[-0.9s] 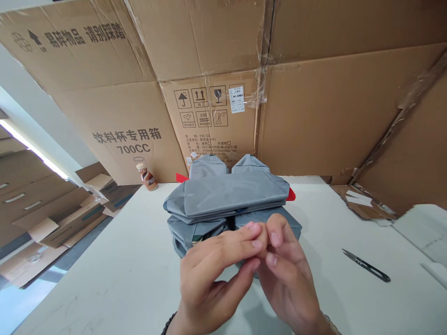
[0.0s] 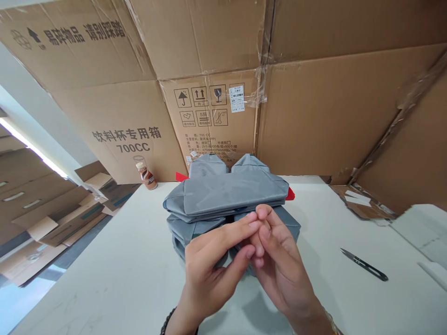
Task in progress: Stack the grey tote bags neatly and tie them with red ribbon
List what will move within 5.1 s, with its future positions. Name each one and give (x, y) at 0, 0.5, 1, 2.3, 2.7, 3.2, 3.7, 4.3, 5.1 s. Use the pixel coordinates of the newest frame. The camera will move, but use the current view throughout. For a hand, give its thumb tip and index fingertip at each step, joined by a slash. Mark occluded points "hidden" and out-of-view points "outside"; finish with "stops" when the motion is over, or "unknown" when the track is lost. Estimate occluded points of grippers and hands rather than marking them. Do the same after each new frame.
left hand: (252, 247)/(263, 228) (242, 238)/(262, 227) (242, 242)/(260, 230) (242, 246)/(262, 243) (246, 238)/(252, 229) (240, 231)/(242, 232) (236, 233)/(236, 237) (239, 229)/(237, 237) (237, 230)/(235, 240)
right hand: (261, 225)/(261, 228) (262, 218)/(263, 228) (261, 223)/(265, 232) (268, 237)/(274, 243) (260, 240)/(261, 256) (244, 236)/(249, 253) (242, 235)/(245, 255) stops

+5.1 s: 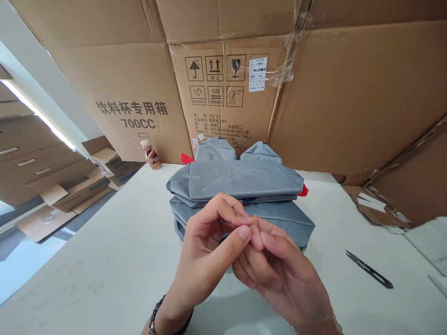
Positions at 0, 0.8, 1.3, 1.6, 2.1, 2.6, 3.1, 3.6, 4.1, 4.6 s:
left hand: (252, 224)/(248, 235) (249, 222)/(246, 237) (250, 231)/(253, 241) (254, 239)/(255, 248) (253, 244)/(265, 247) (257, 249)/(272, 251) (260, 248)/(274, 253) (259, 249)/(273, 254) (261, 243)/(276, 247) (255, 237)/(267, 237)
right hand: (257, 229)/(261, 256) (254, 229)/(260, 256) (262, 238)/(272, 266) (263, 244)/(268, 264) (281, 265)/(269, 259) (281, 260)/(273, 258) (285, 261)/(276, 257) (282, 256)/(278, 257) (280, 231)/(280, 251) (282, 223)/(283, 249)

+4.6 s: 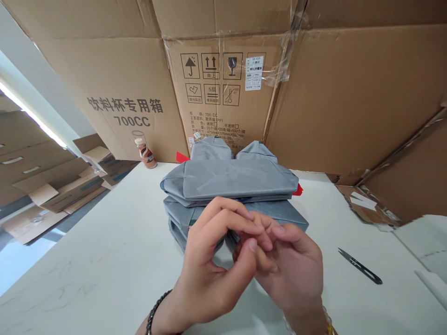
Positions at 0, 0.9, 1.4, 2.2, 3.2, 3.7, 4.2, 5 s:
small bundle of grey and navy tote bags: (230, 181) (234, 185) (227, 183) (242, 186) (228, 177) (228, 182) stops
left hand: (248, 237)/(260, 237) (187, 200)/(194, 187) (154, 190)/(162, 170) (157, 163)/(155, 161) (170, 169)/(162, 160) unknown
right hand: (275, 223)/(276, 249) (283, 188)/(282, 174) (284, 191)/(285, 172) (314, 172)/(307, 166) (292, 175)/(284, 171) (308, 174)/(289, 171) outside/(443, 215) (288, 261)/(323, 236)

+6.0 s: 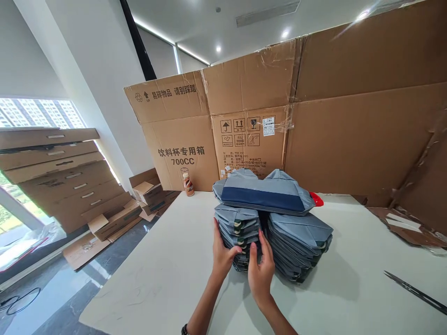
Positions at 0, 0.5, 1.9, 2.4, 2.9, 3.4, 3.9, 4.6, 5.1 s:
left hand: (240, 249)/(214, 217) (237, 247)/(214, 214) (232, 242)/(222, 220) (231, 237)/(231, 210) (239, 232)/(236, 219) (240, 229)/(237, 218) (241, 234)/(238, 217) (239, 236)/(237, 218) (238, 240)/(238, 218)
right hand: (253, 245)/(257, 231) (252, 238)/(260, 222) (252, 239)/(263, 223) (236, 230)/(235, 217) (242, 234)/(241, 208) (244, 238)/(244, 205) (243, 242)/(242, 205) (247, 247)/(240, 203) (247, 251)/(242, 203)

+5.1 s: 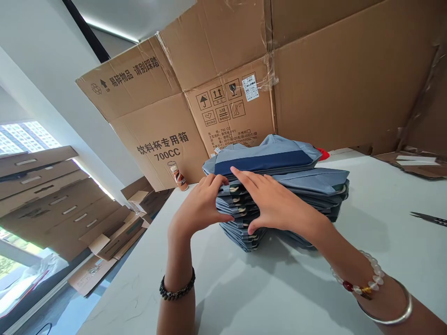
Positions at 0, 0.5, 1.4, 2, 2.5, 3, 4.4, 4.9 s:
tall stack of folded grey tote bags: (240, 213) (243, 212) (245, 214) (243, 216) (242, 215) (241, 210) (238, 204) (239, 205)
left hand: (234, 216)/(229, 189) (241, 229)/(232, 179) (247, 226)/(242, 177) (244, 232)/(232, 174) (247, 234)/(240, 180) (245, 234)/(226, 195) (259, 246)/(219, 206) (256, 243)/(218, 207)
right hand: (248, 225)/(229, 168) (246, 217)/(229, 178) (250, 234)/(238, 186) (249, 240)/(242, 199) unknown

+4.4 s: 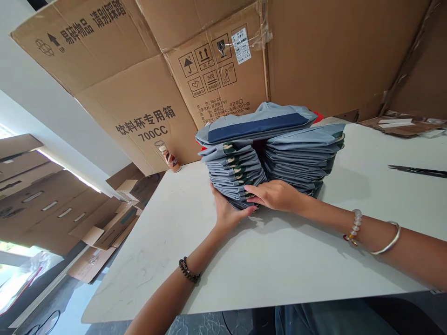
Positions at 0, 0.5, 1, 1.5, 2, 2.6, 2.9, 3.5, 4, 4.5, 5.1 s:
tall stack of folded grey tote bags: (233, 171) (235, 172) (234, 172) (235, 171) (233, 172) (234, 171) (233, 172) (235, 175) (233, 177) (236, 179) (237, 181)
left hand: (256, 208)/(214, 177) (253, 206)/(213, 178) (252, 203)/(225, 183) (243, 203)/(243, 199) (241, 198)/(242, 200) (249, 202)/(248, 204) (254, 203)/(252, 200) (254, 206)/(250, 207) (254, 207)/(250, 210) (253, 205)/(250, 208) (253, 201)/(238, 209)
right hand: (251, 197)/(245, 189) (251, 197)/(251, 195) (251, 192)/(258, 192) (252, 192)/(260, 190) (248, 191)/(256, 187) (248, 190)/(251, 185) (247, 190)/(250, 185) (247, 185)/(232, 179) (236, 186)/(201, 177) (237, 189)/(224, 189) (256, 203)/(217, 189)

